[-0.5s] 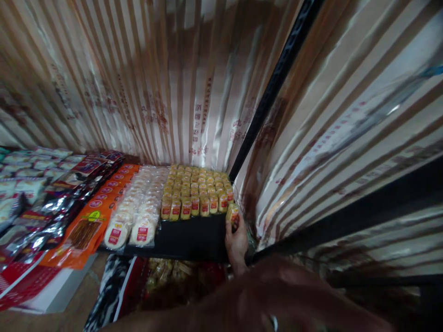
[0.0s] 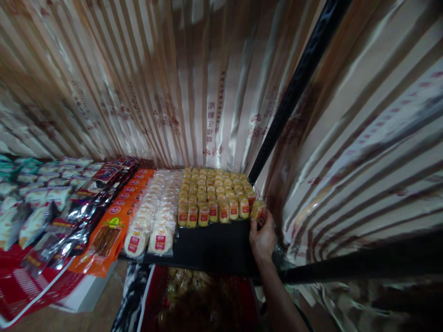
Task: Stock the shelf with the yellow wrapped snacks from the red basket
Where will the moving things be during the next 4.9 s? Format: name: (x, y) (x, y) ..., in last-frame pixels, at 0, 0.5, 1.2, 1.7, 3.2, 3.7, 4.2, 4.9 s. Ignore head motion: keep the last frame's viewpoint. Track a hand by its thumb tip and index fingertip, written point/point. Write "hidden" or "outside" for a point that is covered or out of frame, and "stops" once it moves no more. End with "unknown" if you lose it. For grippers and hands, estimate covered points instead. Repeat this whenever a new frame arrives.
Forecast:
yellow wrapped snack with red label: (258, 216) (258, 209) (254, 204) stops
yellow wrapped snack with red label: hidden hidden hidden hidden hidden (209, 287) (216, 278) (229, 255)

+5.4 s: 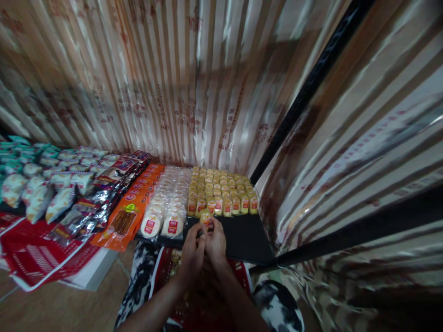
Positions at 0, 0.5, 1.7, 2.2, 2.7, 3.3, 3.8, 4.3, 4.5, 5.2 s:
yellow wrapped snack with red label: (206, 219) (192, 211) stops
yellow wrapped snack with red label: hidden hidden hidden hidden hidden (204, 272) (204, 264) (205, 259) (203, 256) (205, 230)
left hand: (201, 237)/(202, 227) (194, 232)/(194, 221) (205, 284)/(211, 282) unknown
right hand: (205, 224)/(207, 219) (192, 216)/(197, 213) (217, 274)/(216, 268) (221, 282)/(221, 280) (225, 278)/(222, 272) (210, 281)/(208, 274) (207, 281)/(207, 266) (205, 279)/(209, 259) (203, 275)/(207, 256) (204, 240)/(205, 234)

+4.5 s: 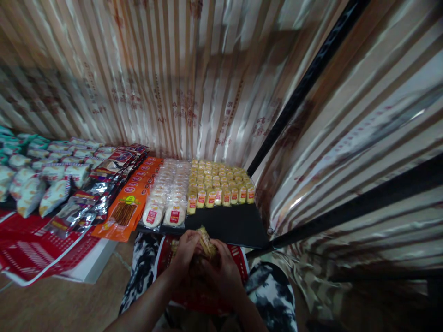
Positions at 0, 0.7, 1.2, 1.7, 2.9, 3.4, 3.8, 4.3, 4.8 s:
yellow wrapped snack with red label: (206, 243) (207, 219) (203, 205) stops
left hand: (202, 232)/(200, 237) (200, 225)/(204, 222) (199, 222)/(204, 215) (200, 225)/(204, 215) unknown
right hand: (207, 259)/(210, 242) (207, 227)/(207, 222) (206, 210)/(209, 210) (204, 210)/(206, 211) unknown

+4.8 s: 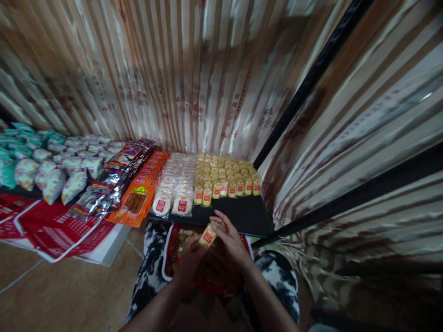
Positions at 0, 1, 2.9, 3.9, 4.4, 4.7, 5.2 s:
yellow wrapped snack with red label: (208, 236) (218, 200) stops
yellow wrapped snack with red label: hidden hidden hidden (213, 257) (220, 248) (221, 250) (217, 242)
left hand: (208, 245)/(205, 239) (217, 220)/(218, 209) unknown
right hand: (215, 227)/(216, 213) (223, 204)/(223, 199) (209, 255)/(205, 250) (219, 249)/(214, 247) (227, 241)/(225, 242) (231, 242)/(229, 245) (233, 234)/(233, 249)

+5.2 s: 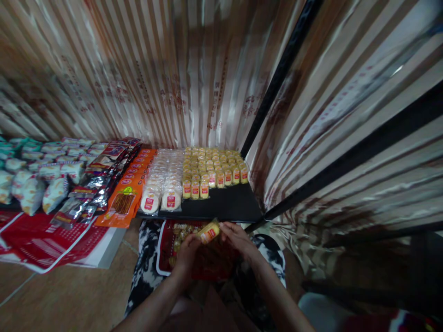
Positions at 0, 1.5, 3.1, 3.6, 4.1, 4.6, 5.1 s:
yellow wrapped snack with red label: (209, 232) (218, 186) (213, 186) stops
yellow wrapped snack with red label: hidden hidden hidden hidden hidden (211, 238) (224, 219)
left hand: (201, 237)/(201, 238) (216, 199)/(218, 194) unknown
right hand: (220, 223)/(222, 237) (218, 191)/(222, 190) unknown

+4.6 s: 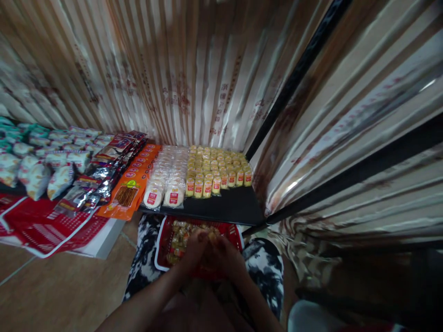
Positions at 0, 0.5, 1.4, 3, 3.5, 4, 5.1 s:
yellow wrapped snack with red label: (211, 237) (226, 219) (227, 185) stops
left hand: (206, 239)/(209, 236) (217, 227)/(222, 223) (227, 201)/(227, 192) (201, 243)/(208, 241) unknown
right hand: (216, 248)/(216, 239) (226, 225)/(228, 219) (227, 187)/(230, 185) (208, 238)/(205, 230) unknown

